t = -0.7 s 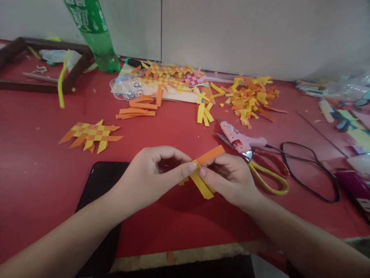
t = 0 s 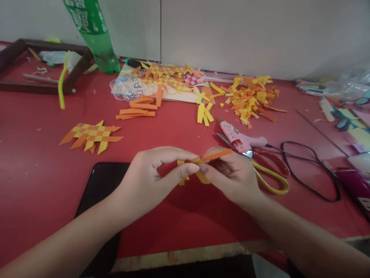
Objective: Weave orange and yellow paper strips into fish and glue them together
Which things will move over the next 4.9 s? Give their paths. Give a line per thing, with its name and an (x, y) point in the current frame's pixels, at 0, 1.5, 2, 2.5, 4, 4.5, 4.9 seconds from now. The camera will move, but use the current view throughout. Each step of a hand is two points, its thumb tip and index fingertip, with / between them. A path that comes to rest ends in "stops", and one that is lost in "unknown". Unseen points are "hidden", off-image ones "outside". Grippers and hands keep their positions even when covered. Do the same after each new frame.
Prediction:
woven orange and yellow paper strips: (201, 164) (176, 144) (174, 154) (180, 154) (186, 162) (189, 165) (188, 165)
pink glue gun: (238, 139) (258, 127) (261, 130) (265, 133) (240, 165) (234, 175) (232, 175)
left hand: (197, 166)/(197, 161) (173, 144)/(172, 136) (166, 156)/(167, 156) (185, 180)/(189, 176) (180, 187)/(185, 173) (183, 191)/(189, 179) (182, 192)/(189, 179)
right hand: (199, 165)/(199, 168) (253, 134)/(244, 125) unknown

